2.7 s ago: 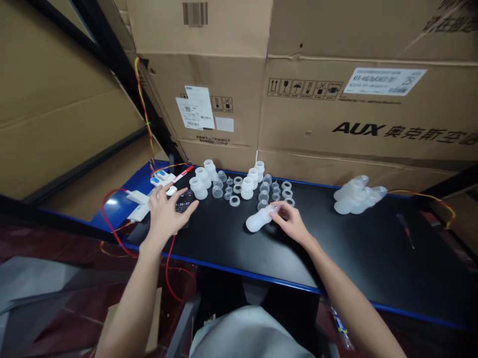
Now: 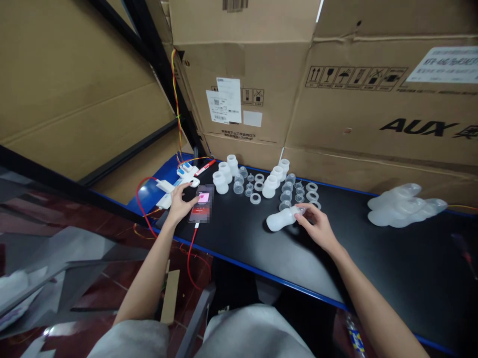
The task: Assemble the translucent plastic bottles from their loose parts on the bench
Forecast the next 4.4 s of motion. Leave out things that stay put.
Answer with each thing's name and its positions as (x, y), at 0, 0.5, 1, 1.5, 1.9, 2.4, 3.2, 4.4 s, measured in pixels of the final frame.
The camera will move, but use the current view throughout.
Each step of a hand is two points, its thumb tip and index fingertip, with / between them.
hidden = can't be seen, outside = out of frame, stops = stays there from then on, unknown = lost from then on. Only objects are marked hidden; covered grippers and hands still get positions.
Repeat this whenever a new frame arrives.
translucent bottle body: (281, 220) (280, 219) (281, 218) (281, 219) (283, 218) (283, 219) (291, 215) (280, 222)
clear dome cap: (300, 211) (298, 210) (297, 209) (297, 211) (302, 209) (308, 207) (327, 208) (318, 204)
left hand: (197, 196)/(191, 184) (200, 203)/(195, 185) (194, 198)/(193, 184) (200, 198)/(194, 184) (195, 196)/(192, 185) (210, 202)/(186, 186) (297, 225)/(295, 204) (290, 224)/(291, 224)
right hand: (295, 214)/(295, 208) (295, 214)/(295, 208) (296, 213)/(296, 207) (295, 214)/(295, 208) (295, 213)/(295, 207) (298, 213)/(297, 206) (303, 211)/(308, 207) (307, 213)/(302, 209)

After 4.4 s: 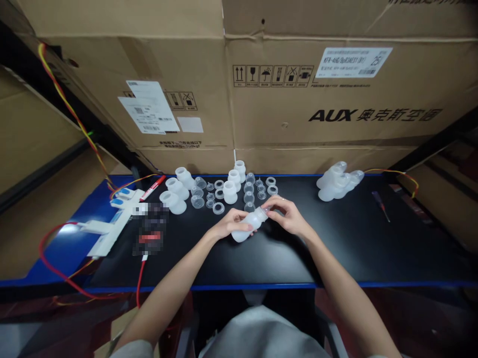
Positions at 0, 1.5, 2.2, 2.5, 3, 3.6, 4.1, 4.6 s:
translucent bottle body: (244, 229) (240, 205) (252, 207) (229, 212) (229, 204) stops
clear dome cap: (263, 213) (252, 206) stops
translucent screw ring: (257, 218) (264, 205) (272, 211) (268, 229) (258, 223) (256, 217) (256, 219) (277, 216)
clear bottle nipple: hidden hidden hidden hidden hidden (260, 215) (287, 192) (277, 197)
left hand: (253, 229)/(256, 225) (235, 211)/(228, 202) (246, 213)/(249, 201) (235, 217)/(233, 209) (230, 210)/(223, 191) (258, 221)/(257, 210) (260, 224)/(258, 211) (279, 222)/(275, 213)
right hand: (266, 212)/(262, 209) (269, 204)/(267, 201) (273, 204)/(273, 209) (266, 221)/(270, 226) (255, 217)/(258, 221) (259, 212)/(256, 213) (288, 188)/(285, 190) (275, 199)/(276, 194)

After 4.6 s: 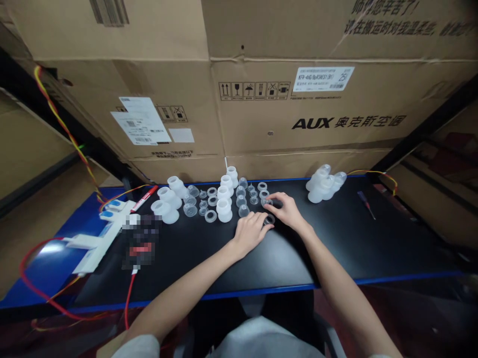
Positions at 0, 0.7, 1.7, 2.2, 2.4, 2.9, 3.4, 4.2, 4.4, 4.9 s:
translucent screw ring: (269, 220) hidden (268, 210) stops
clear bottle nipple: (267, 202) (256, 208) stops
translucent bottle body: (317, 193) (317, 193) (324, 188) (260, 211) (255, 217) (257, 218) (258, 228) (252, 226) (251, 223) (254, 228)
clear dome cap: hidden hidden (340, 178) (279, 196) (270, 200) (272, 199) (274, 215) (294, 193) (288, 194) (287, 192)
clear bottle nipple: hidden hidden hidden hidden hidden hidden hidden (258, 221) (258, 214) (269, 208)
translucent screw ring: hidden hidden hidden (271, 202) (265, 206) (266, 209) (267, 221) (256, 223) (256, 217) (260, 224)
left hand: (271, 226)/(267, 217) (267, 230)/(265, 228) (264, 229)/(258, 235) (267, 225)/(256, 205) (265, 221)/(259, 211) (265, 221)/(266, 222) (266, 234)/(264, 221) (259, 226)/(260, 218) (257, 224)/(258, 217) (266, 229)/(262, 217)
right hand: (266, 204)/(267, 199) (255, 209)/(254, 196) (312, 183)/(335, 176) (270, 204)/(278, 193) (265, 205)/(268, 197) (269, 201)/(269, 195) (265, 212)/(270, 219) (293, 189)/(301, 185) (281, 195)/(288, 185) (259, 216)/(271, 228)

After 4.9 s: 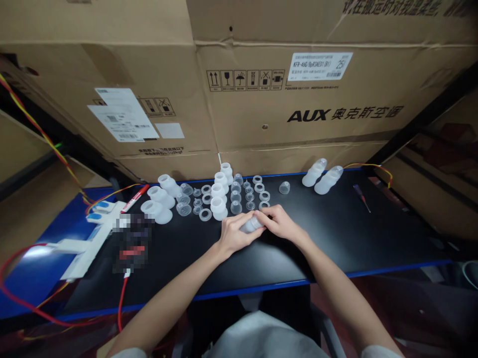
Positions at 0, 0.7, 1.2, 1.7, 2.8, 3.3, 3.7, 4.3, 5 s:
translucent bottle body: (249, 226) (246, 224) (244, 223) (249, 231) (245, 238) (211, 235) (212, 225) (215, 220) (215, 222)
clear dome cap: (285, 188) (285, 188) (285, 188) (285, 188) (285, 188) (285, 188) (283, 189) (281, 190) (237, 218)
clear bottle nipple: (264, 205) (279, 196) hidden hidden hidden (251, 215) stops
translucent screw ring: (256, 222) (252, 220) (250, 218) (256, 227) (257, 224) (264, 217) stops
left hand: (262, 227)/(258, 214) (255, 227)/(257, 217) (255, 227)/(248, 214) (256, 235)/(259, 224) (261, 240)/(256, 228) (221, 235)/(217, 224) (221, 226)/(205, 214) (223, 224)/(205, 209) (236, 310)/(238, 300)
right hand: (255, 214)/(267, 225) (276, 189)/(278, 199) (254, 221)/(254, 214) (252, 216)/(251, 211) (261, 221)/(258, 212) (263, 224)/(264, 213) (267, 209)/(268, 192) (283, 191)/(281, 191) (250, 207)/(251, 194)

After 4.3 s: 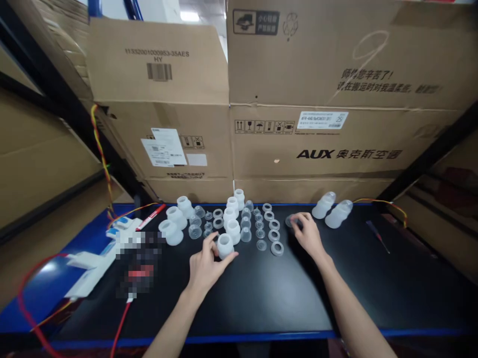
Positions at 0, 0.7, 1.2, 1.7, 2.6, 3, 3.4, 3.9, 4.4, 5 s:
clear dome cap: (291, 221) (247, 246) stops
translucent bottle body: (321, 209) (321, 209) (322, 211) (296, 216) (266, 257) (270, 255) (269, 254) (270, 254) (274, 259) (276, 261)
clear dome cap: (329, 198) (329, 198) (330, 200) (313, 207) (300, 212) (311, 221) (315, 218) stops
clear bottle nipple: hidden hidden hidden hidden (290, 239) (296, 239) (291, 238) (302, 228) (295, 221) (300, 221)
translucent screw ring: hidden hidden hidden (306, 210) (282, 245) (286, 244) (284, 244) (285, 244) (290, 251) (292, 253)
left hand: (233, 251)/(216, 234) (247, 355)/(249, 341) unknown
right hand: (294, 221)/(291, 221) (261, 235)/(263, 222) (322, 202)/(333, 193) (306, 208)/(312, 201) (298, 214)/(302, 204) (301, 218)/(299, 216) (281, 232)/(296, 248) (298, 215)/(301, 230) (293, 224)/(295, 220) (301, 220)/(301, 215)

